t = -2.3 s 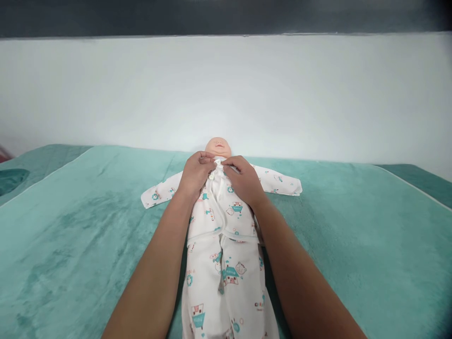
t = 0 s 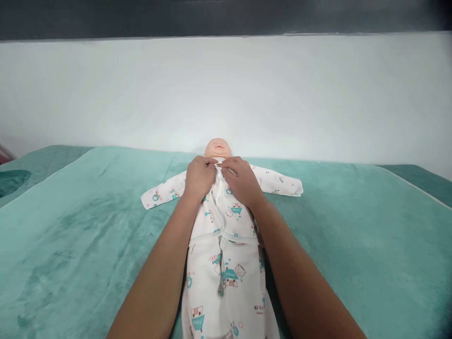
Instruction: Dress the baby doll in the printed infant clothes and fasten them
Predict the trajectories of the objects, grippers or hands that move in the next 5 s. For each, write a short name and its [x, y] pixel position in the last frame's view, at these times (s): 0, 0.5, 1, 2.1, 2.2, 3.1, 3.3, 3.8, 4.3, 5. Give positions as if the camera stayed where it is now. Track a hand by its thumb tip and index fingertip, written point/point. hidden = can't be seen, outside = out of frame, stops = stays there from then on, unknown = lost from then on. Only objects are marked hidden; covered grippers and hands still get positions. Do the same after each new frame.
left hand: [211, 165]/[218, 164] [216, 163]/[218, 169] [214, 162]/[217, 163] [216, 168]/[214, 161] [217, 168]/[214, 161] [218, 166]/[221, 161] [219, 163]/[221, 161] [217, 164]/[219, 161] [210, 176]/[214, 174] [214, 173]/[215, 174]
right hand: [226, 169]/[218, 172] [225, 169]/[217, 172] [226, 170]/[219, 168] [226, 170]/[220, 164] [226, 170]/[220, 165] [227, 168]/[218, 168] [227, 168]/[219, 168] [227, 169]/[218, 162] [223, 178]/[225, 180] [227, 177]/[225, 180]

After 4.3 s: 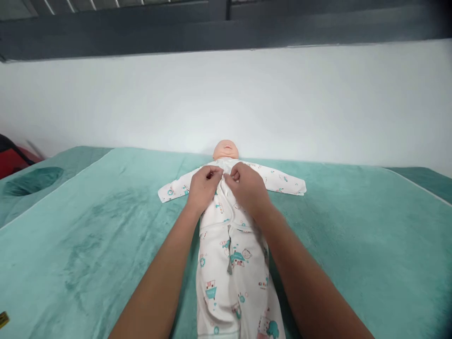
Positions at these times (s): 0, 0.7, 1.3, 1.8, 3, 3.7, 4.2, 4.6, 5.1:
left hand: [220, 173]/[223, 171] [224, 170]/[224, 171] [229, 170]/[229, 172] [229, 168]/[228, 173] [226, 176]/[232, 174] [223, 175]/[228, 174] [225, 172]/[228, 168] [222, 183]/[224, 183] [225, 192]/[224, 193]
right hand: [231, 174]/[233, 177] [234, 173]/[233, 177] [234, 174]/[232, 173] [234, 174]/[231, 174] [232, 178]/[232, 176] [229, 178]/[231, 176] [233, 173]/[231, 176] [225, 188]/[239, 193] [229, 186]/[237, 194]

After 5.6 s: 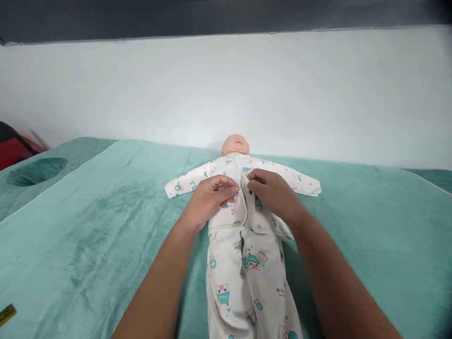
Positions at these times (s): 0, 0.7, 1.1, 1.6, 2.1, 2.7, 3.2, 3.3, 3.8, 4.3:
left hand: [240, 187]/[238, 191] [243, 187]/[243, 193] [245, 188]/[244, 193] [244, 189]/[243, 193] [245, 189]/[241, 193] [246, 191]/[239, 198] [238, 199]/[239, 193] [237, 200]/[238, 190] [235, 201]/[235, 191] [237, 194]/[235, 187]
right hand: [250, 185]/[253, 191] [244, 183]/[249, 190] [243, 182]/[249, 189] [245, 182]/[248, 189] [246, 186]/[245, 189] [244, 199]/[243, 192] [247, 201]/[243, 190] [247, 201]/[242, 190] [243, 199]/[241, 188] [243, 192]/[241, 185]

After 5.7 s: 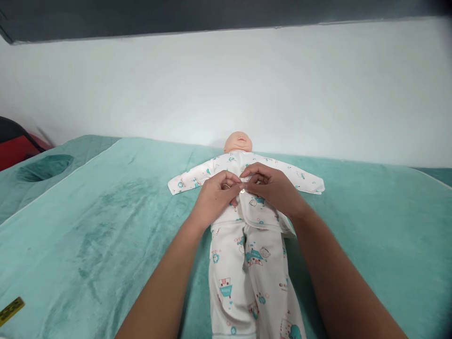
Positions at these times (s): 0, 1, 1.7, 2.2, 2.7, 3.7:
white printed baby pants: [249, 272] [249, 272] [249, 272] [249, 272] [246, 259] [243, 277]
left hand: [246, 185]/[241, 185] [243, 186]/[251, 175] [189, 187]/[186, 172] [196, 199]/[200, 185] outside/[233, 316] outside
right hand: [244, 184]/[243, 179] [262, 165]/[257, 156] [311, 186]/[312, 179] [280, 233]/[281, 237] outside/[255, 336] outside

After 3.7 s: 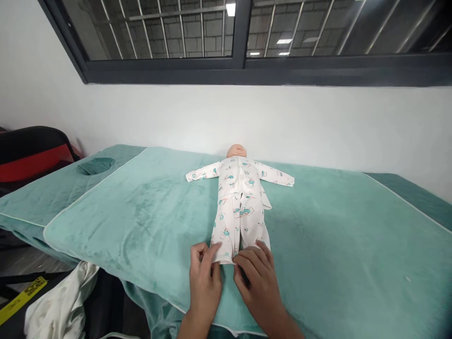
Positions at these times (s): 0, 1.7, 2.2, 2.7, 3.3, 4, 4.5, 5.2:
crumpled white garment: [61, 305] hidden [240, 224] [330, 204] [309, 205] stops
right hand: [241, 265]/[232, 265] [286, 225]/[285, 232] [248, 211]/[254, 188] [340, 191]/[343, 178] [244, 162]/[246, 160] [252, 158]/[252, 164] [243, 168]/[244, 170] [244, 167]/[244, 170]

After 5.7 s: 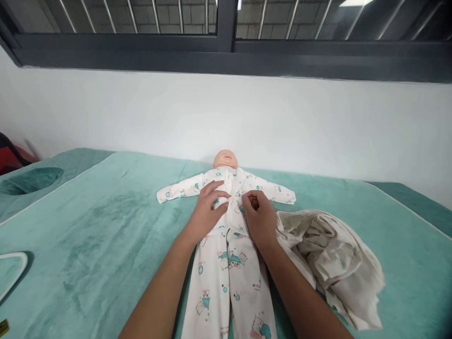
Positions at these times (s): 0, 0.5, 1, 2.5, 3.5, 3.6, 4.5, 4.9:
white printed baby shirt: [232, 199] [230, 195] [229, 195] [231, 198] [247, 195] [245, 197] [194, 195] [195, 198]
left hand: [226, 203]/[232, 200] [225, 205]/[232, 199] [225, 204]/[231, 201] [188, 191]/[189, 187] [166, 195]/[175, 184] [177, 192]/[187, 182] [189, 177]/[190, 182] [189, 176]/[190, 183]
right hand: [245, 197]/[245, 200] [234, 203]/[236, 206] [237, 204]/[238, 207] [289, 225]/[291, 214] [273, 183]/[272, 181] [246, 182]/[244, 178] [203, 180]/[196, 182] [198, 185]/[195, 183]

